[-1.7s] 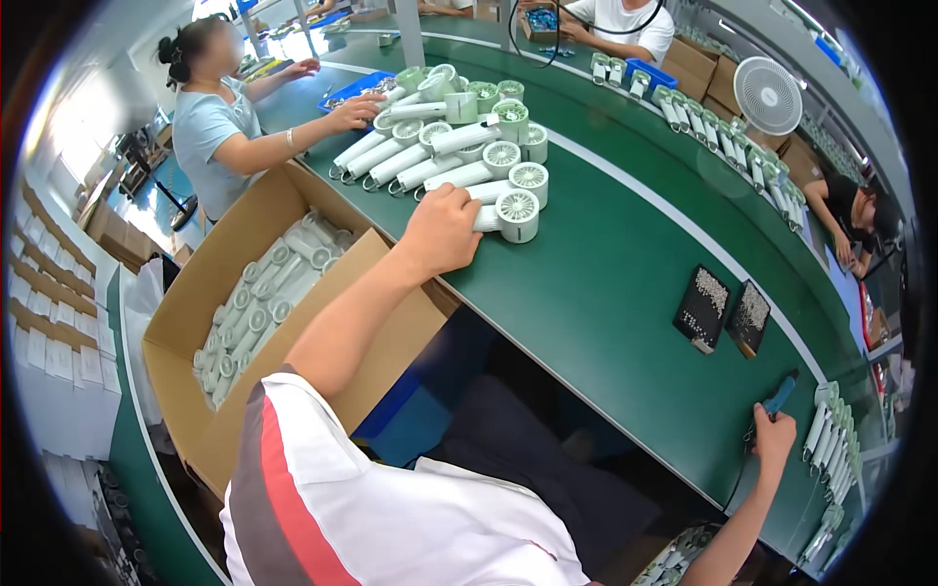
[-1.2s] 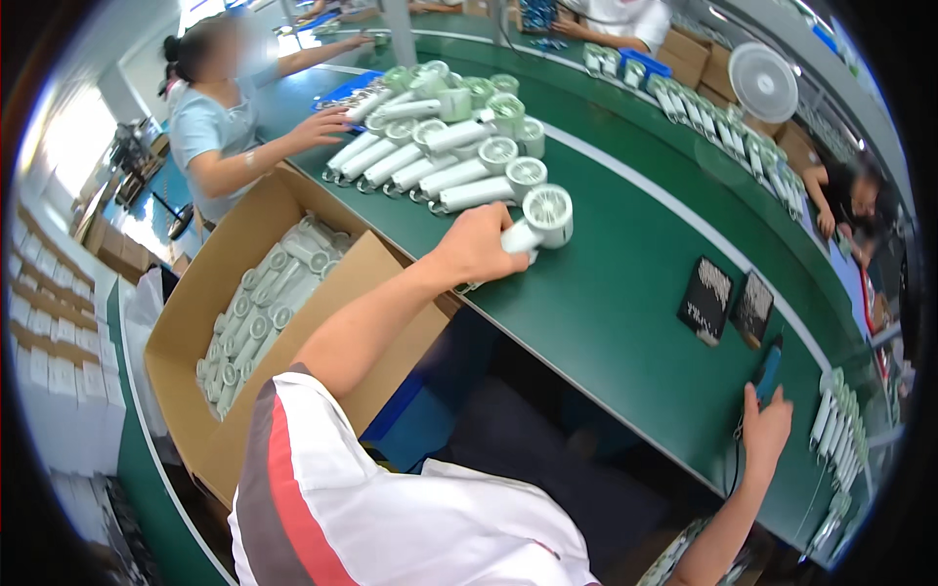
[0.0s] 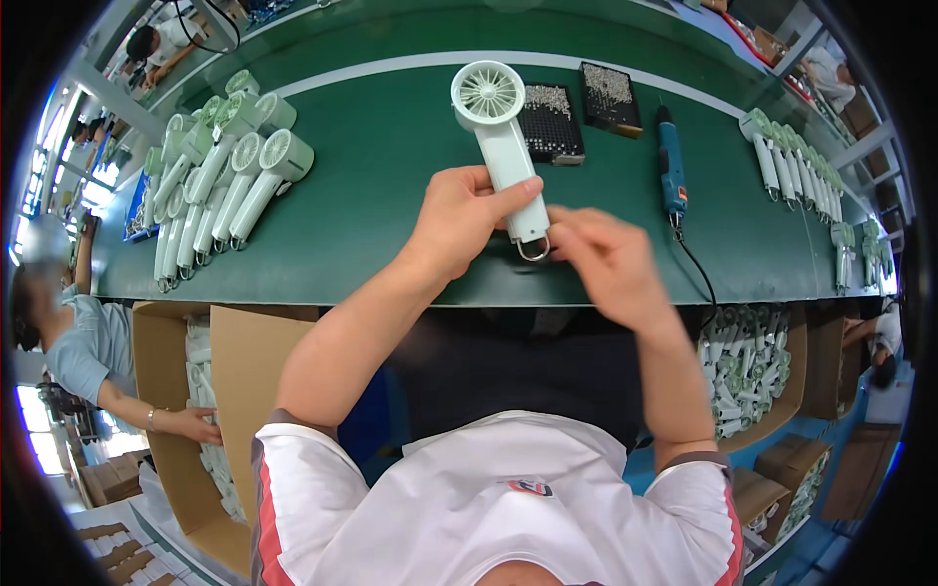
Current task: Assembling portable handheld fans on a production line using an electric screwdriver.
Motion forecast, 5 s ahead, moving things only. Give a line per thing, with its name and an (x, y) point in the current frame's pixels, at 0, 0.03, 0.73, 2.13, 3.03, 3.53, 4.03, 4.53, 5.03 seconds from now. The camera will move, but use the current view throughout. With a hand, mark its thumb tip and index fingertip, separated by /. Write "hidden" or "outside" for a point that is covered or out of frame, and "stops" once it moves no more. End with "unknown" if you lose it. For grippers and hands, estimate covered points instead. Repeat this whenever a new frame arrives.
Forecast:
pale green handheld fan: (504, 152) (499, 146) (508, 98) (501, 134) (505, 135) (507, 135) (521, 125) stops
teal corded electric screwdriver: (671, 161) (671, 161) (743, 149) (674, 68) (676, 66) (612, 84) (619, 85) (601, 74) (616, 74)
left hand: (535, 180)/(529, 186) (528, 173)/(524, 180) (523, 98)/(524, 117) (528, 145)/(519, 164) (529, 146)/(522, 164) (531, 148)/(526, 166) (548, 152)/(530, 168) (545, 154)/(529, 166) (546, 149)/(535, 161)
right hand: (580, 223)/(568, 197) (604, 206)/(592, 182) (724, 146)/(734, 107) (660, 39)/(644, 49) (661, 43)/(640, 44) (649, 63)/(580, 45) (607, 65)/(590, 96) (577, 76)/(574, 93) (580, 80)/(564, 79)

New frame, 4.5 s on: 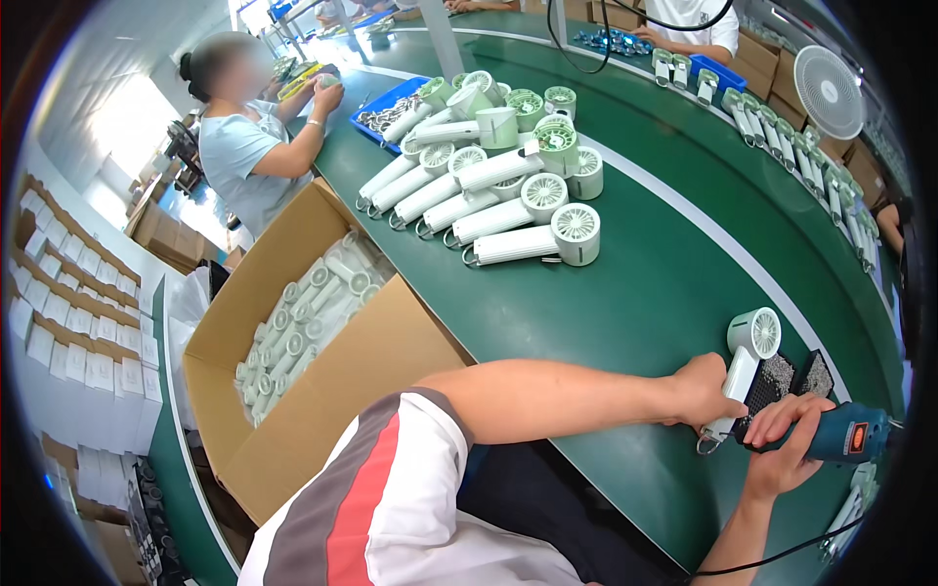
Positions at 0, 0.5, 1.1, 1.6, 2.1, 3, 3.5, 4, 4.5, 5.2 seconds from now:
pale green handheld fan: (740, 372) (742, 368) (746, 349) (740, 362) (688, 377) (712, 457) (661, 494) (695, 491) (688, 492) (673, 482)
teal corded electric screwdriver: (824, 434) (829, 430) (810, 498) (772, 505) (763, 509) (769, 526) stops
left hand: (740, 413)/(722, 405) (742, 406)/(727, 403) (753, 383)/(745, 369) (750, 394)/(737, 395) (695, 411)/(690, 414) (661, 419)/(663, 401) (628, 450)/(700, 396) (661, 499)/(724, 421) (660, 470)/(699, 431) (636, 458)/(653, 424)
right hand: (812, 406)/(799, 413) (810, 404)/(803, 391) (800, 496)/(821, 483) (790, 494)/(805, 473) (780, 513)/(811, 466) (676, 530)/(703, 499) (653, 547)/(659, 511) (714, 535)/(669, 532) (706, 526)/(704, 530) (690, 491)/(717, 429)

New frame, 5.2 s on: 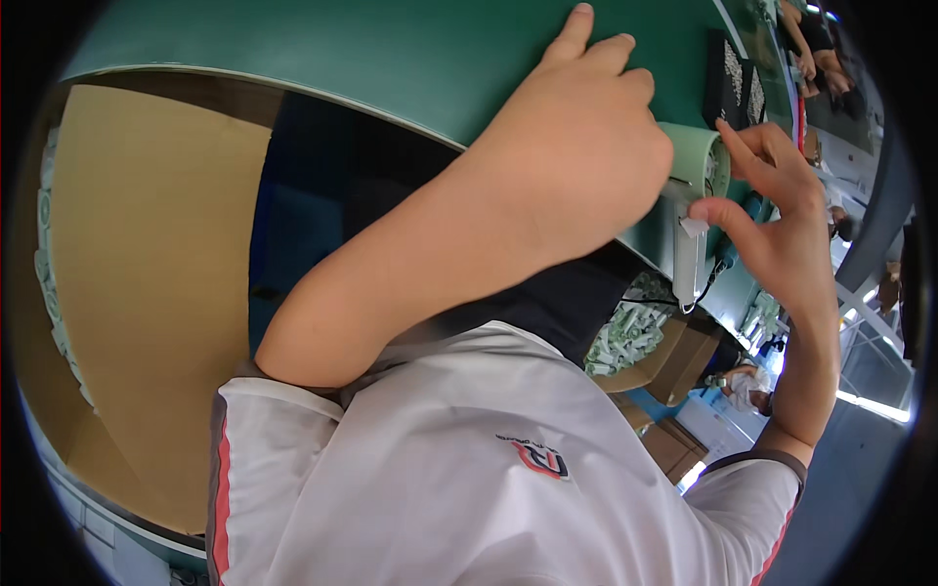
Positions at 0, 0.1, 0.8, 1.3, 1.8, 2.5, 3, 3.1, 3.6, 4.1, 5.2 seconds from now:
pale green handheld fan: (690, 205) (691, 206) (659, 184) (628, 170) (607, 138) (600, 122) (630, 81) (631, 87) (629, 173) (635, 175) (649, 158)
left hand: (630, 171)/(634, 113) (626, 174)/(635, 122) (663, 188)/(715, 101) (649, 152)/(648, 58) (633, 116)/(643, 27) (654, 125)/(668, 66) (633, 88)/(677, 34) (632, 94)/(675, 36) (652, 163)/(665, 96) (681, 153)/(669, 128) (649, 147)/(701, 111)
right hand: (703, 213)/(721, 131) (703, 217)/(721, 135) (687, 131)/(698, 142) (709, 137)/(691, 109) (675, 97)/(655, 102) (690, 118)/(658, 134) (625, 171)/(646, 129) (618, 178)/(639, 133) (653, 211)/(662, 187) (698, 128)/(698, 110) (702, 130)/(692, 110)

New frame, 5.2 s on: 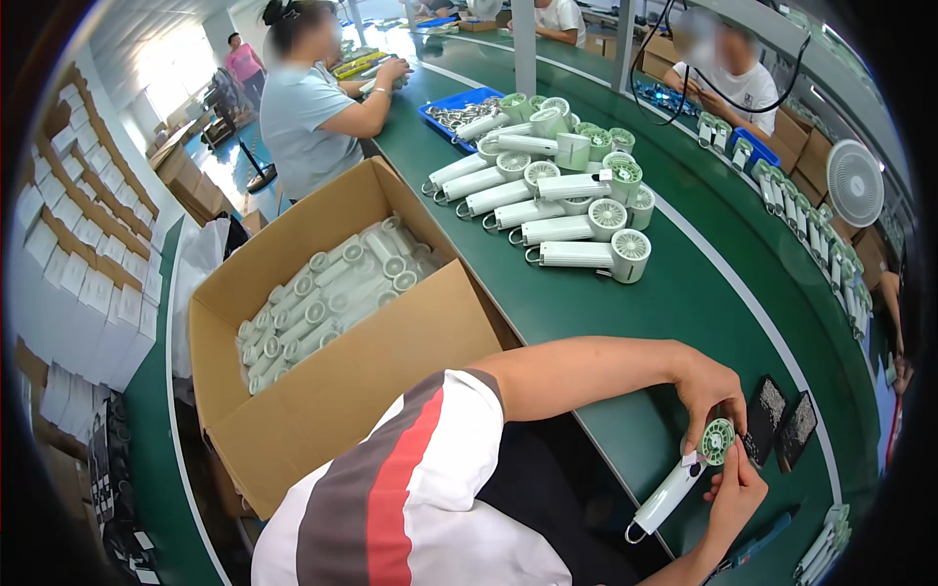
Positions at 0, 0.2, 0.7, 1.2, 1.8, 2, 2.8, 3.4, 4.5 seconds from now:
pale green handheld fan: (689, 469) (686, 467) (675, 463) (685, 489) (684, 492) (687, 494) (685, 492) (685, 493) (684, 485)
teal corded electric screwdriver: (764, 538) (764, 538) (764, 538) (762, 533) (869, 446) (849, 442) (834, 437) (835, 435) (835, 418)
left hand: (682, 453)/(735, 434) (680, 452)/(732, 435) (670, 440)/(717, 433) (681, 461)/(720, 453) stops
right hand: (732, 447)/(734, 436) (754, 475)/(759, 456) (782, 540)/(795, 504) (773, 528)/(776, 508) (881, 432)/(884, 416) (861, 431)/(855, 423) (836, 421)/(835, 412) (836, 422)/(833, 414) (829, 406)/(823, 401)

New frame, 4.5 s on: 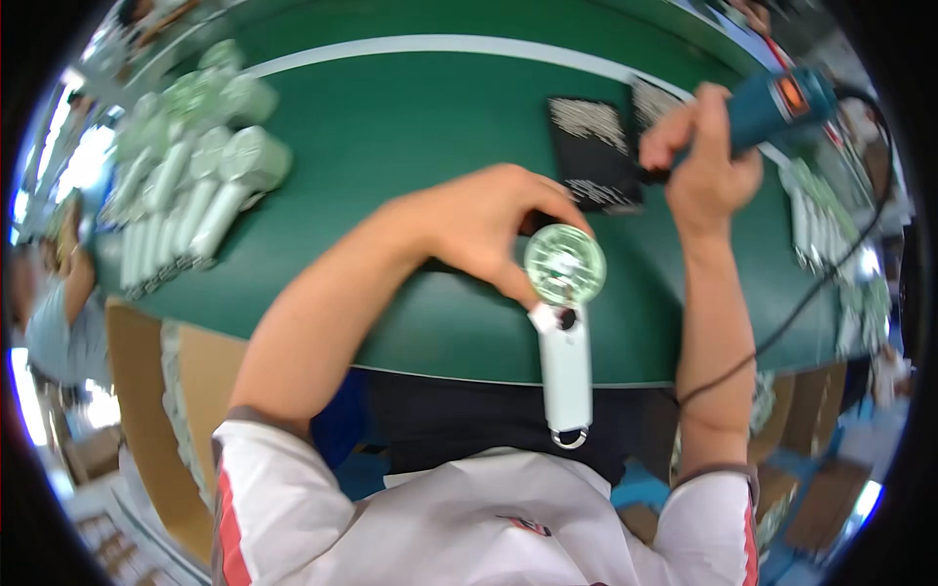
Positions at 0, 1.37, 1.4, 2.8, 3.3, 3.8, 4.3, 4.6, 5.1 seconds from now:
pale green handheld fan: (564, 322) (575, 330) (576, 331) (577, 329) (595, 325) (599, 336) (583, 330) stops
teal corded electric screwdriver: (744, 120) (773, 145) (778, 147) (740, 209) (706, 212) (716, 225) (797, 160) (762, 141) (756, 135)
left hand: (538, 307)/(589, 248) (544, 310)/(593, 252) (544, 309)/(593, 252) (548, 309)/(594, 254) (567, 301)/(595, 257) (570, 310)/(604, 266) (552, 312)/(604, 255) stops
right hand: (709, 94)/(692, 92) (750, 109)/(728, 94) (758, 110)/(733, 94) (717, 161)/(652, 132) (629, 207)/(623, 218) (637, 221)/(626, 211) (773, 121)/(745, 99) (736, 108)/(715, 95) (719, 103)/(702, 96)

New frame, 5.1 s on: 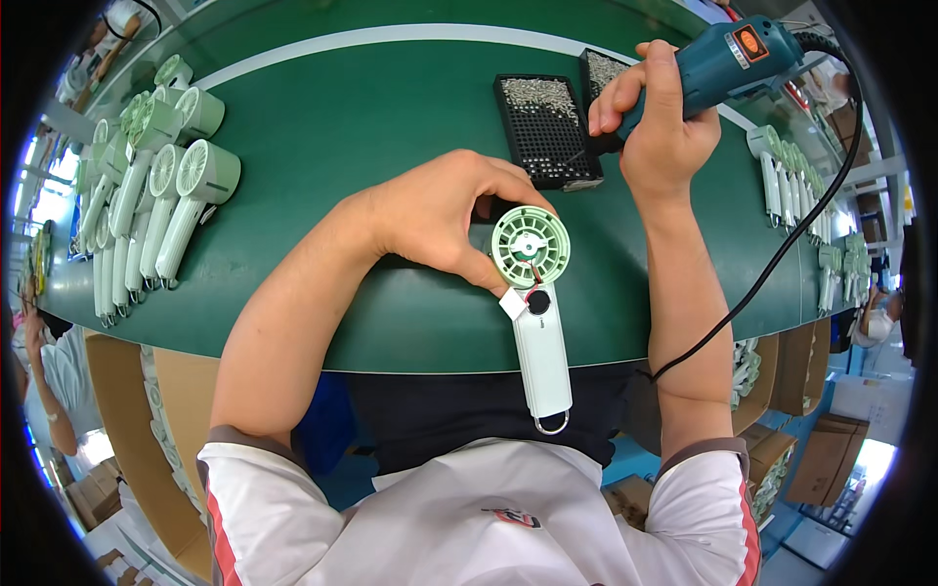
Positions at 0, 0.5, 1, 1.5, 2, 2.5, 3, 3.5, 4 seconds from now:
teal corded electric screwdriver: (701, 81) (694, 69) (757, 147) (728, 151) (646, 88) (707, 97) (709, 90) (688, 78) (654, 47)
left hand: (500, 293)/(548, 226) (499, 290)/(547, 224) (501, 291)/(547, 224) (501, 289)/(541, 219) (500, 286)/(525, 220) (498, 290)/(535, 226) (497, 287)/(545, 225) stops
right hand: (655, 50)/(637, 46) (637, 48)/(622, 44) (792, 99)/(719, 56) (750, 106)/(668, 47) (551, 81)/(536, 106) (657, 83)/(598, 66) (685, 53)/(656, 46) (650, 46)/(629, 44) (594, 34)/(585, 50)

